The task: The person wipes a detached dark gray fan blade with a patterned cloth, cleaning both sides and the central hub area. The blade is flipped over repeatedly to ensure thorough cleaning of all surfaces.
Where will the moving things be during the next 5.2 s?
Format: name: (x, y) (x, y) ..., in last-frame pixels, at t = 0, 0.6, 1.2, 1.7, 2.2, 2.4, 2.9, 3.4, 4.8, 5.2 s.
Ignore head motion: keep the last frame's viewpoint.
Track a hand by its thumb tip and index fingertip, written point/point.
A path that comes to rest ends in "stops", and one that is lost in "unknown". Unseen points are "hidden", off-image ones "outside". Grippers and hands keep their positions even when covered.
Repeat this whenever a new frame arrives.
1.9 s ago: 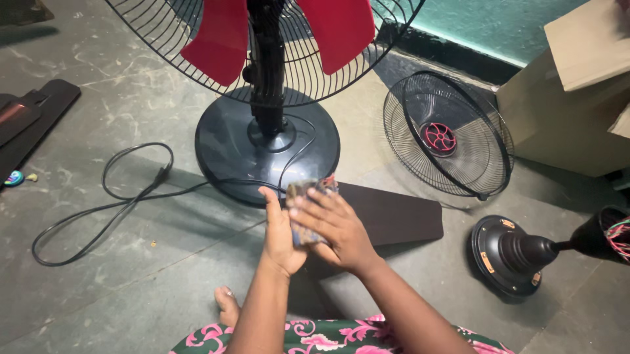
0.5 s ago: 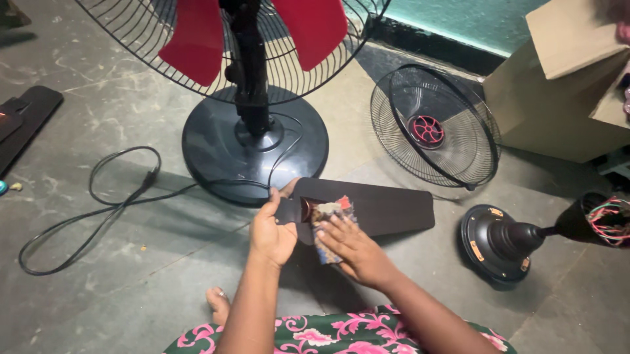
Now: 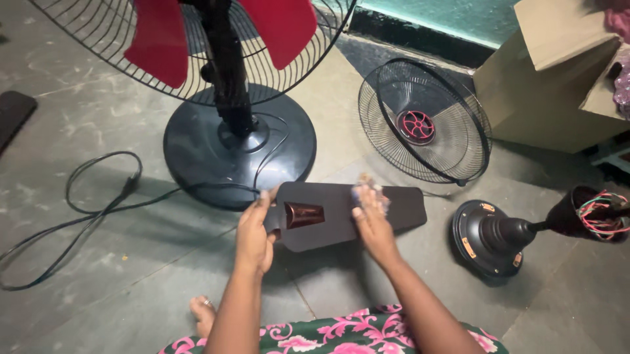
dark gray fan blade: (345, 212) (344, 214) (352, 212) (360, 213) (356, 217) (355, 220) (360, 217) (356, 216) (360, 216) (365, 216)
patterned cloth: (369, 198) (396, 206) (361, 212) (384, 208) (407, 189) (392, 192) (328, 214) (387, 201) (377, 197) (356, 196)
left hand: (262, 195)/(281, 190) (256, 199)/(272, 195) (259, 206)/(268, 199) (299, 211)/(299, 208) (288, 201)/(289, 208) (268, 199)/(283, 203) (269, 195)/(290, 198) (270, 196)/(290, 196) (280, 199)/(294, 197) (284, 199)/(298, 196)
right hand: (355, 211)/(357, 188) (382, 209)/(387, 191) (363, 230)/(352, 209) (373, 215)/(374, 205) (403, 186)/(404, 174) (385, 195)/(382, 183) (315, 244)/(317, 206) (378, 200)/(385, 184) (380, 203)/(376, 186) (353, 213)/(349, 186)

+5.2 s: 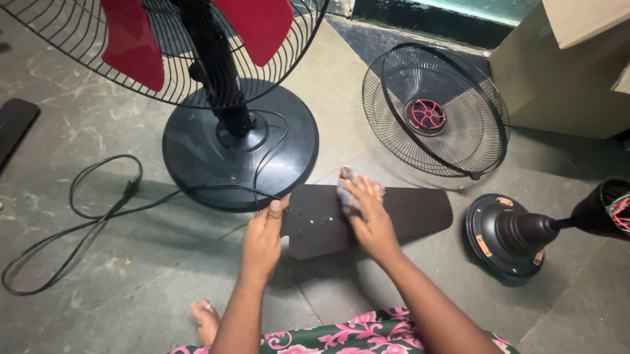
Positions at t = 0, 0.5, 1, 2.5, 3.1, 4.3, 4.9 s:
dark gray fan blade: (364, 216) (365, 218) (365, 217) (354, 214) (350, 213) stops
patterned cloth: (356, 194) (353, 196) (347, 197) (296, 213) (280, 218) (299, 218) (303, 209)
left hand: (276, 202)/(293, 197) (280, 204)/(295, 197) (279, 204)/(296, 195) (237, 200)/(288, 193) (220, 202)/(281, 190) (271, 203)/(283, 194) (255, 204)/(288, 192)
right hand: (353, 212)/(348, 184) (371, 221)/(345, 192) (356, 227)/(334, 189) (285, 244)/(275, 217) (283, 254)/(262, 227) (311, 250)/(288, 221) (308, 240)/(294, 217)

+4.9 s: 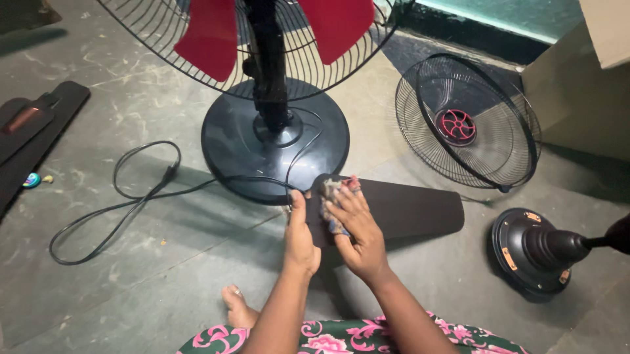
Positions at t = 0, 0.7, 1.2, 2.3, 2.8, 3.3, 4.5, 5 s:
dark gray fan blade: (380, 209) (369, 207) (368, 207) (369, 204) (379, 207) (369, 211) (367, 211) (382, 210)
patterned cloth: (339, 203) (330, 201) (346, 197) (347, 200) (335, 193) (387, 197) (406, 198) (356, 207)
left hand: (292, 195)/(322, 186) (284, 191)/(296, 185) (279, 192)/(299, 185) (284, 192)/(311, 179) (305, 196)/(311, 187) (301, 195)/(308, 191) (302, 205)/(301, 193) (323, 228)/(332, 196)
right hand: (341, 232)/(329, 209) (339, 228)/(324, 211) (353, 217)/(343, 204) (354, 225)/(341, 209) (330, 226)/(319, 193) (384, 222)/(380, 187) (401, 213)/(402, 185) (357, 243)/(344, 206)

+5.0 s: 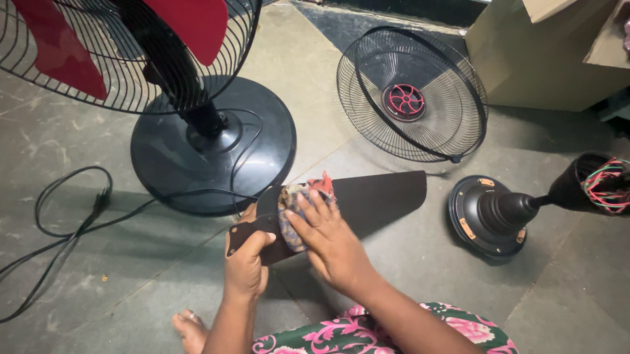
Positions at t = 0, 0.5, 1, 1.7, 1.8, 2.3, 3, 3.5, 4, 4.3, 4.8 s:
dark gray fan blade: (333, 208) (329, 209) (319, 209) stops
patterned cloth: (305, 209) (373, 175) (350, 183) (415, 181) (402, 183) (401, 186) (387, 183) (414, 182) (384, 196) (378, 186) (415, 186)
left hand: (271, 239)/(277, 202) (269, 235)/(269, 204) (253, 230)/(246, 200) (254, 232)/(251, 205) (253, 231)/(246, 213) (253, 230)/(243, 216) (249, 229)/(241, 216) (251, 233)/(242, 219) (243, 229)/(235, 207) stops
right hand: (312, 247)/(291, 212) (369, 195)/(364, 161) (356, 204)/(343, 174) (408, 191)/(414, 167) (395, 193)/(398, 172) (397, 195)/(398, 181) (380, 206)/(385, 175) (410, 197)/(417, 169) (376, 208)/(384, 187) (374, 203)/(377, 176) (413, 192)/(416, 173)

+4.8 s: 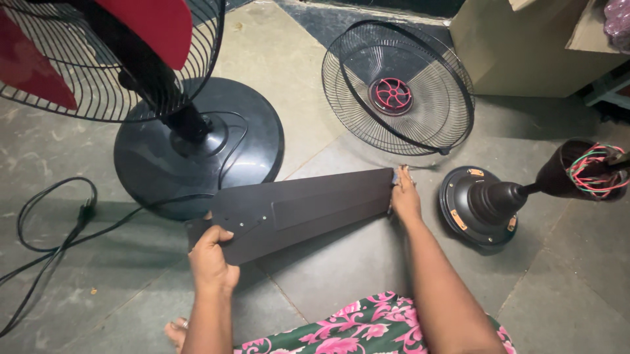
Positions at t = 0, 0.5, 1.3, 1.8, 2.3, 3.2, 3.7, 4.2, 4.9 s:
dark gray fan blade: (300, 210) (300, 209) (299, 210) (301, 213) (294, 211) (296, 209) (296, 209) (271, 199) (256, 205)
patterned cloth: (400, 179) (325, 186) (379, 178) (300, 216) (308, 227) (291, 221) (351, 188) (335, 190) (373, 191)
left hand: (228, 231)/(219, 212) (226, 231)/(219, 214) (224, 224)/(220, 219) (226, 223)/(218, 217) (224, 224)/(215, 214) (222, 221)/(215, 216) (222, 220)/(218, 213) (262, 225)/(248, 199) (253, 224)/(243, 208)
right hand: (399, 185)/(400, 167) (321, 200)/(313, 177) (372, 186)/(369, 168) (310, 243)/(295, 221) (318, 253)/(299, 230) (306, 246)/(286, 228) (349, 223)/(349, 183) (334, 221)/(333, 183) (358, 228)/(375, 182)

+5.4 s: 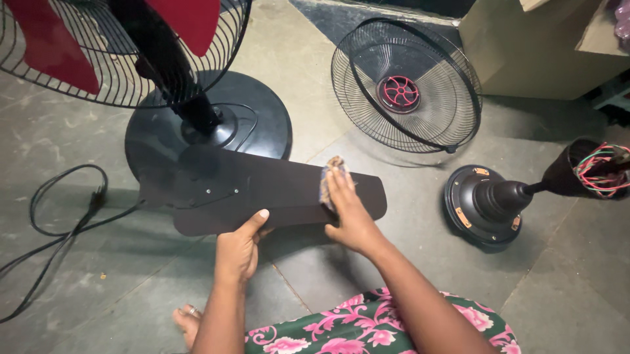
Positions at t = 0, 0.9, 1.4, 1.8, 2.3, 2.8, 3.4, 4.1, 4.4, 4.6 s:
dark gray fan blade: (268, 195) (255, 194) (256, 195) (279, 192) (254, 185) (256, 190) (301, 169) (343, 191) (299, 157) (289, 151)
patterned cloth: (335, 184) (378, 171) (410, 177) (423, 161) (322, 178) (386, 187) (375, 202) stops
left hand: (264, 212)/(257, 200) (237, 211)/(238, 201) (218, 201)/(209, 184) (235, 204)/(237, 190) (225, 203)/(233, 200) (212, 205)/(227, 203) (265, 213)/(262, 195) (307, 232)/(315, 201) (285, 212)/(280, 180) (285, 210)/(273, 179)
right hand: (330, 230)/(333, 175) (390, 187)/(374, 166) (396, 190)/(398, 180) (415, 160)/(414, 149) (324, 202)/(316, 177) (390, 182)/(392, 171) (362, 179)/(353, 172) (374, 171)/(369, 167) (330, 243)/(315, 203) (338, 238)/(327, 207)

